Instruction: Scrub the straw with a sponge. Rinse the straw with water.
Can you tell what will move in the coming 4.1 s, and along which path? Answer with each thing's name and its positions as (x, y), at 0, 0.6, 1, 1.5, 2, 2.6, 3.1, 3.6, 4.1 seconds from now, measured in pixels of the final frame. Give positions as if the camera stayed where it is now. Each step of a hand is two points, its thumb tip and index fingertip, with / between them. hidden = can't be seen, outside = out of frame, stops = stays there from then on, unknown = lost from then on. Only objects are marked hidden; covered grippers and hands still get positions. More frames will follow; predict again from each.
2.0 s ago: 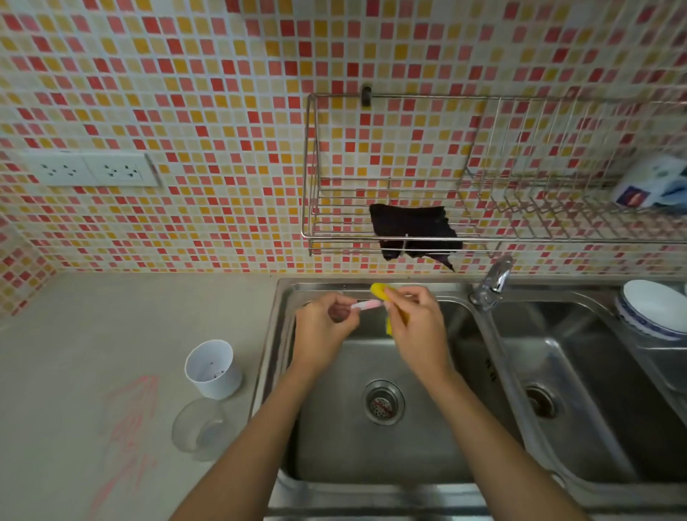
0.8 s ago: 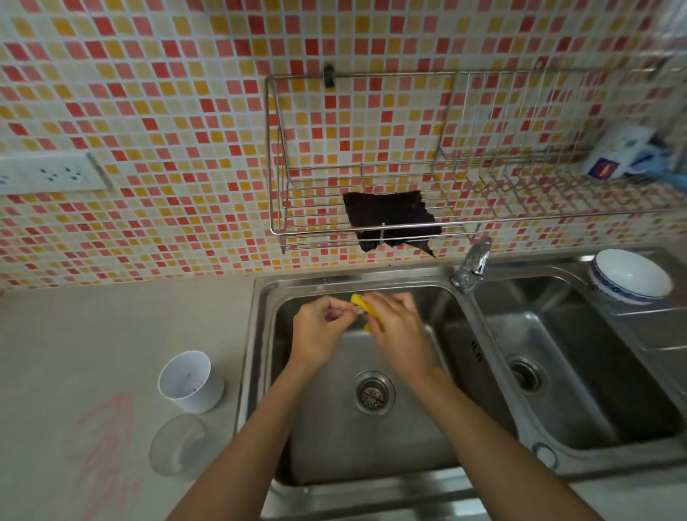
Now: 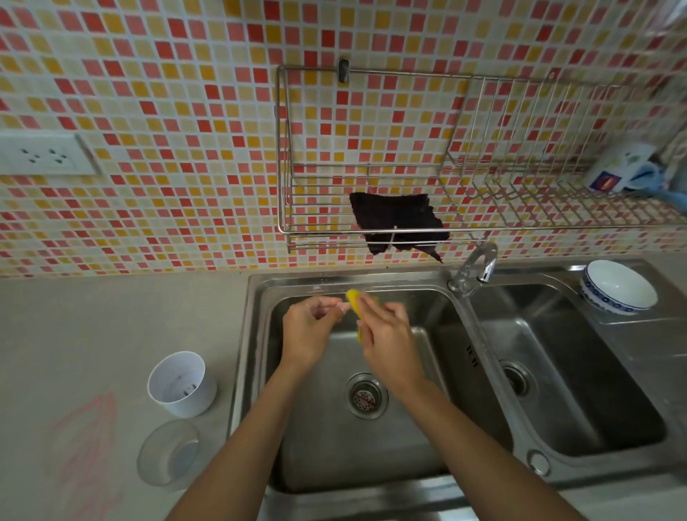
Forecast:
short white straw: (345, 306) (354, 308) (361, 308) (367, 322) (388, 331) (409, 307) (431, 312) (470, 309) (470, 316)
yellow and green sponge: (355, 307) (370, 305) (378, 304) (382, 317) (402, 326) (423, 306) (458, 307) (465, 309) (479, 333)
left hand: (344, 306)/(342, 303) (342, 303)/(345, 311) (352, 311)/(350, 307) (356, 321)/(355, 321) (374, 329)/(376, 333) (407, 308)/(405, 309) (416, 311)/(418, 312) (467, 304)/(467, 297) (468, 305)/(470, 296)
right hand: (362, 323)/(356, 295) (375, 320)/(366, 299) (377, 313)/(372, 287) (390, 330)/(381, 303) (403, 343)/(398, 316) (425, 318)/(423, 291) (457, 316)/(455, 293) (464, 310)/(468, 285) (482, 324)/(472, 309)

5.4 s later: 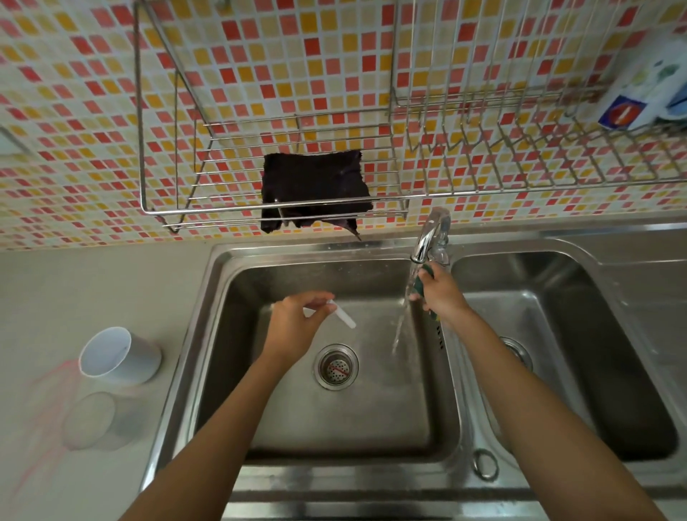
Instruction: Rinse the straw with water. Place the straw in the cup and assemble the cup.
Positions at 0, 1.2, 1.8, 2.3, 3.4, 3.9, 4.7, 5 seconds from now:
short white straw: (341, 314) (239, 339) (67, 309) (91, 355) hidden (100, 397) hidden hidden
yellow and green sponge: (423, 284) (331, 327) (226, 175) (241, 178) stops
white cup top: (118, 357) (118, 357) (118, 357) (118, 357) (112, 348) (132, 382) (72, 402) (79, 402)
clear plastic cup base: (99, 421) (99, 421) (99, 421) (99, 421) (99, 421) (98, 413) (81, 428) (88, 427)
left hand: (331, 305)/(330, 296) (230, 327)/(229, 323) (71, 304)/(75, 304) (85, 339)/(88, 339) (69, 356)/(84, 331) (98, 442)/(82, 395) (101, 420)/(86, 379) (104, 425)/(93, 382)
right hand: (422, 267)/(414, 266) (321, 320)/(333, 286) (218, 166)/(226, 179) (136, 296)/(118, 270) (89, 385)/(117, 328) (136, 409)/(118, 354) (55, 389)/(66, 359) (68, 381)/(78, 365)

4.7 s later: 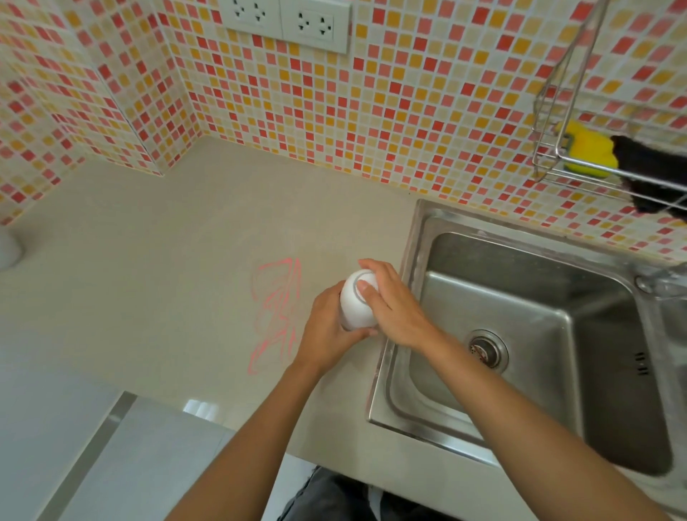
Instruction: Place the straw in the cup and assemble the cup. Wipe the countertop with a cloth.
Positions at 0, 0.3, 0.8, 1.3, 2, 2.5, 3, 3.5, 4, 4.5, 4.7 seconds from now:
white cup top: (360, 300) (353, 301) (362, 303) (362, 303) (362, 303) (362, 303) (362, 303) (361, 300) (253, 245) (170, 219) (166, 226)
clear plastic cup base: (355, 325) (348, 326) (359, 324) (359, 324) (359, 324) (359, 324) (359, 324) (318, 296) (276, 267) (207, 240) (204, 244)
black cloth: (653, 175) (653, 175) (653, 175) (653, 175) (642, 182) (641, 174) (553, 215) (390, 312) (375, 293) (295, 294) (292, 308)
left hand: (383, 325)/(366, 283) (375, 330)/(351, 288) (310, 315)/(308, 273) (510, 264)/(492, 214) (680, 176)/(651, 119) (681, 189)/(642, 130) (410, 286)/(376, 233) (383, 334)/(348, 272) (284, 272)/(243, 231) (214, 243)/(159, 210) (208, 247)/(155, 216)
right hand: (361, 283)/(360, 260) (360, 280)/(354, 268) (391, 265)/(394, 247) (542, 293)/(567, 262) (633, 163)/(660, 143) (680, 159)/(667, 150) (593, 206)/(594, 197) (398, 294)/(393, 299) (336, 296)/(353, 268) (248, 302)/(266, 273) (243, 320)/(260, 287)

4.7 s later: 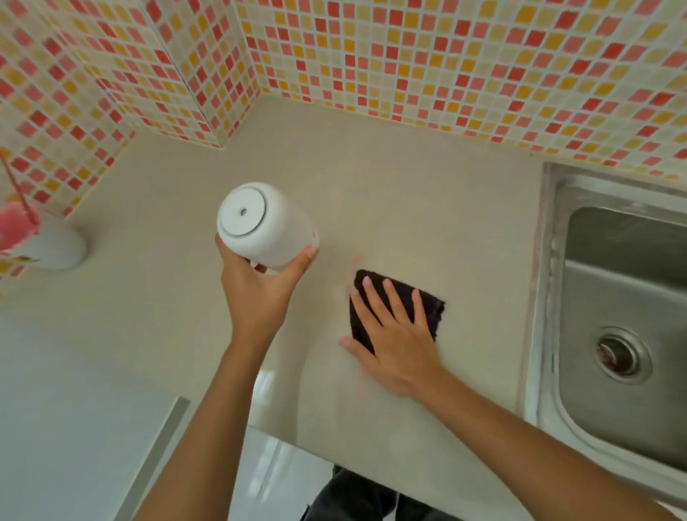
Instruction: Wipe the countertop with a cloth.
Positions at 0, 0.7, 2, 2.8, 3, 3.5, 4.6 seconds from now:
white cup top: (258, 222) (217, 248) (289, 233) (295, 201) (264, 209) (298, 165) (309, 166)
clear plastic cup base: (298, 241) (259, 266) (323, 257) (328, 227) (298, 233) (330, 194) (338, 195)
black cloth: (394, 312) (383, 280) (427, 233) (406, 234) (415, 203) (361, 262) (468, 202)
left hand: (311, 249)/(241, 209) (269, 273)/(196, 235) (338, 267)/(274, 220) (341, 234)/(276, 186) (313, 240)/(249, 197) (342, 198)/(278, 151) (355, 201)/(294, 155)
right hand: (348, 334)/(360, 289) (353, 274)/(347, 249) (396, 228)/(405, 202) (373, 232)/(379, 204) (382, 199)/(394, 174) (334, 271)/(328, 242) (435, 194)/(445, 170)

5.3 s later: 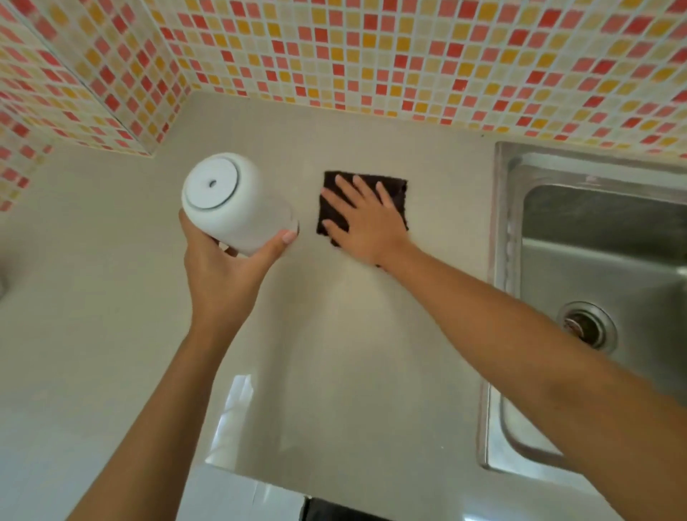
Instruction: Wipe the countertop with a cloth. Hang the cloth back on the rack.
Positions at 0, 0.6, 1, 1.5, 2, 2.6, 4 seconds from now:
white cup top: (229, 199) (344, 235) (349, 244) stops
clear plastic cup base: (275, 223) (353, 268) (350, 271) (350, 271) (350, 271) (350, 271) hidden
black cloth: (362, 213) (437, 328) (431, 339) (441, 344) (613, 288) outside outside
left hand: (288, 232)/(208, 185) (379, 268)/(327, 216) (351, 306)/(324, 277) (428, 288)/(422, 270) (595, 231)/(582, 231) outside outside
right hand: (330, 223)/(329, 195) (400, 346)/(401, 300) (445, 313)/(436, 288) (475, 311)/(473, 307) (682, 260)/(671, 254) unknown

